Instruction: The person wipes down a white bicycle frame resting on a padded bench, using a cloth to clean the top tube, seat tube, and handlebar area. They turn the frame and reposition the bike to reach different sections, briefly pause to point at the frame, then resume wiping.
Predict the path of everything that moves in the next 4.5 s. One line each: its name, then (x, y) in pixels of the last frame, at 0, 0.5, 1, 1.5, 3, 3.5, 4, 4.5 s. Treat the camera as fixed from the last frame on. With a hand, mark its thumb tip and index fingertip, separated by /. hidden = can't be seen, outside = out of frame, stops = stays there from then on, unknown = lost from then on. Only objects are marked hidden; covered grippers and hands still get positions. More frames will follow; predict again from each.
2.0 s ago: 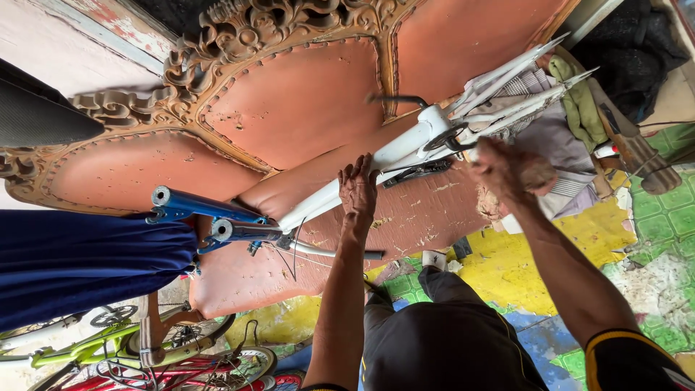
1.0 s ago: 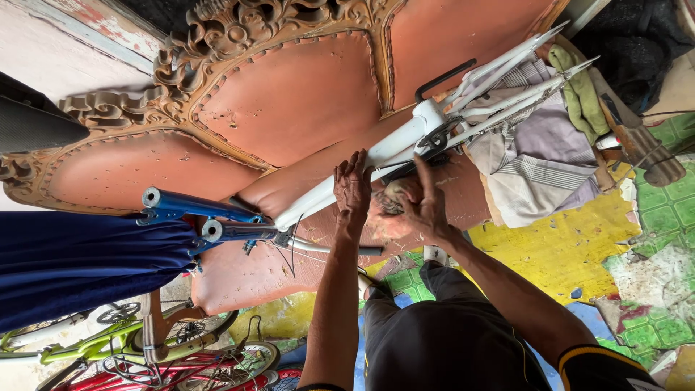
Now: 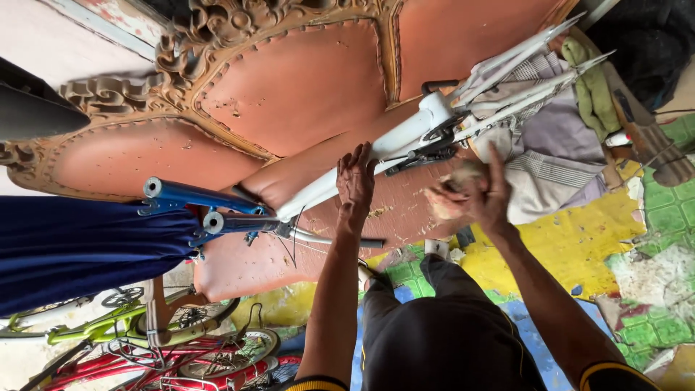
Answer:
dirty pink rag: (456, 193) (405, 205) (476, 199) (463, 197) (397, 206) (389, 206) (373, 209) (373, 204)
white bicycle frame with blue fork: (364, 163) (365, 164) (365, 163) (365, 162) (365, 158) (344, 164) (340, 149) (330, 163)
left hand: (375, 160)/(368, 142) (374, 160)/(368, 142) (374, 162)/(367, 146) (372, 161)/(366, 144) (320, 208)/(316, 187) (325, 207)/(317, 192) (313, 228)/(308, 227) (304, 225)/(305, 223)
right hand: (472, 174)/(489, 144) (420, 202)/(416, 189) (484, 166)/(498, 143) (474, 161)/(478, 142) (354, 199)/(350, 174) (355, 186)/(348, 170) (362, 184)/(355, 173) (356, 177)/(352, 168)

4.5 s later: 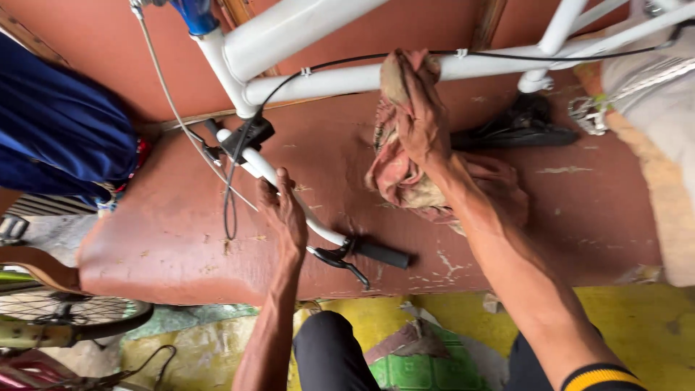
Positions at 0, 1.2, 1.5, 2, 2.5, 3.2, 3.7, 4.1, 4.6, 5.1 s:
dirty pink rag: (418, 163) (510, 162) (473, 165) (407, 197) (399, 196) (398, 195) (396, 196) (405, 191) (400, 191) (396, 188)
white bicycle frame with blue fork: (364, 71) (373, 73) (373, 71) (379, 73) (361, 80) (343, 88) (349, 85) (355, 88) (357, 89) (327, 86)
left hand: (279, 172)/(283, 180) (282, 175)/(280, 181) (287, 176)/(286, 173) (294, 182)/(291, 168) (297, 193)/(289, 181) (267, 180)/(269, 170) (276, 171)/(283, 171) (275, 174)/(282, 170) (274, 173)/(284, 166) (280, 172)/(283, 169)
right hand: (402, 97)/(403, 58) (593, 60)/(638, 34) (484, 97)/(501, 54) (266, 171)/(262, 156) (260, 170)/(266, 154) (265, 183)/(274, 172) (291, 206)/(289, 189) (324, 229)/(321, 219) (301, 147)/(309, 169) (254, 162)/(251, 163)

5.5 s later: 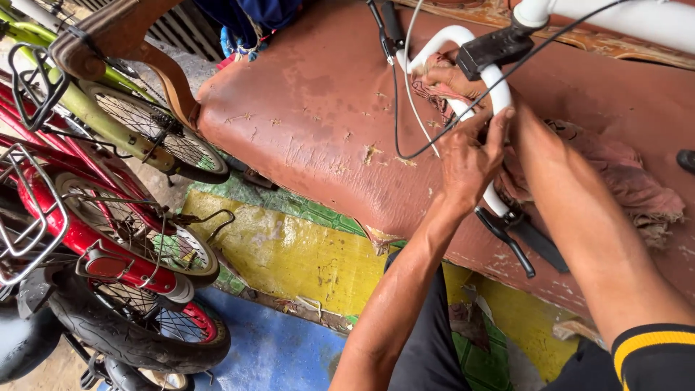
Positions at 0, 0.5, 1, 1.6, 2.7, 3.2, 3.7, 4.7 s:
dirty pink rag: (608, 174) (601, 169) (602, 178) (618, 194) (618, 199) (625, 194) (620, 195) (573, 158)
white bicycle frame with blue fork: (630, 20) (651, 33) (681, 40) outside (468, 97) (453, 88) (456, 96) (504, 95)
left hand: (506, 112)/(499, 105) (505, 114)/(495, 115) (505, 109)/(486, 113) (501, 112)/(488, 105) (497, 147)/(487, 129) (493, 145)/(483, 129) (494, 146)/(485, 131) (387, 143)/(374, 135)
right hand: (446, 52)/(439, 55) (458, 71)/(449, 79) (469, 100)/(460, 113) (533, 86)/(505, 118) (506, 51)/(523, 49) (475, 67)/(482, 37) (486, 127)/(486, 99) (445, 60)/(440, 53)

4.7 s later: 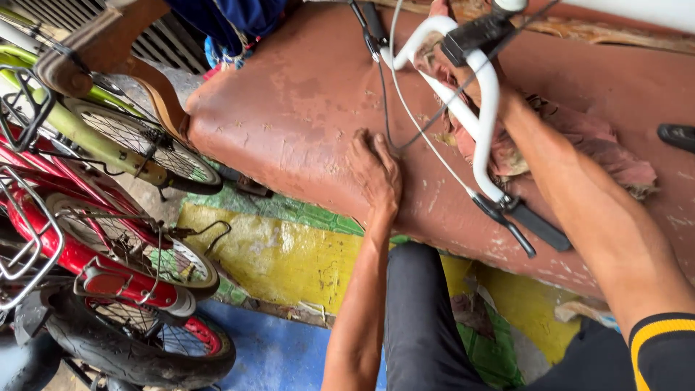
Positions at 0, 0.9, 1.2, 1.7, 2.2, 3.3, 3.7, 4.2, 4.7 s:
dirty pink rag: (559, 136) (534, 113) (534, 117) (536, 116) (535, 117) (592, 136) (630, 155) (598, 158) (595, 159)
white bicycle frame with blue fork: (489, 81) (484, 75) (481, 78) (486, 80) (484, 84) (644, 7) outside (678, 29) (656, 25)
left hand: (379, 137)/(365, 130) (383, 140)/(375, 135) (383, 141)/(378, 137) (384, 142)/(379, 138) (383, 142)/(378, 138) (494, 131)/(484, 106) (640, 50)/outside outside outside
right hand: (429, 51)/(424, 45) (392, 35)/(401, 48) (406, 24)/(410, 36) (410, 42)/(417, 52) (428, 54)/(427, 61) (683, 29)/outside outside (677, 153)/(678, 151) (662, 160)/(670, 158)

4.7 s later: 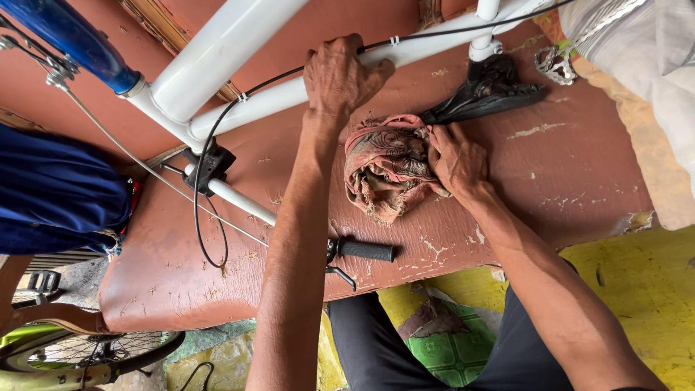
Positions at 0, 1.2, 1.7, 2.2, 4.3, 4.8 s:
dirty pink rag: (391, 165) (393, 166) (420, 157) (421, 158) (498, 132) (536, 112)
left hand: (387, 61)/(362, 55) (370, 65)/(320, 85) (374, 64)/(324, 79) (375, 64)/(324, 82) stops
right hand: (430, 139)/(436, 133) (451, 125)/(456, 108) (457, 69)/(480, 53) (477, 92)/(492, 64) (568, 3)/outside unknown

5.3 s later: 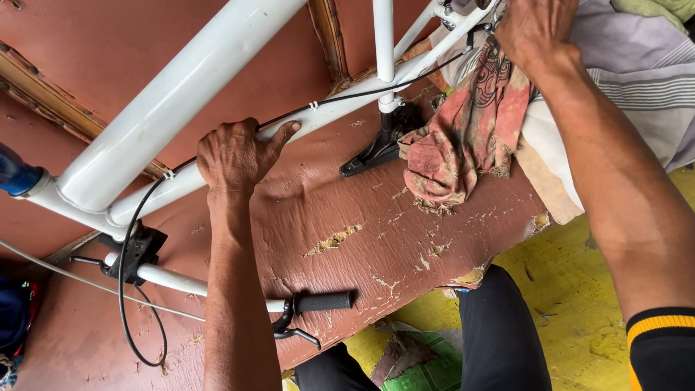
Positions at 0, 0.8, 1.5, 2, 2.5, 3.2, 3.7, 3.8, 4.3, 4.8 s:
dirty pink rag: (467, 130) (415, 150) (436, 133) (438, 141) (434, 144) (431, 158) stops
white bicycle frame with blue fork: (277, 128) (274, 131) (272, 131) (274, 132) (257, 139) stops
left hand: (297, 129)/(255, 149) (300, 128)/(259, 146) (300, 126)/(260, 149) (302, 124)/(260, 144) (307, 174)/(249, 130) (224, 177)/(137, 151) (289, 194)/(228, 159) (296, 190)/(238, 155) (310, 183)/(258, 147) (289, 199)/(237, 162)
right hand: (519, 5)/(515, 6) (385, 20)/(389, 6) (434, 3)/(438, 7) (422, 29)/(424, 25) (394, 45)/(411, 26) (389, 57)/(411, 32) (398, 64)/(415, 29) (398, 64)/(416, 30) (398, 64)/(413, 29) (400, 69)/(407, 31)

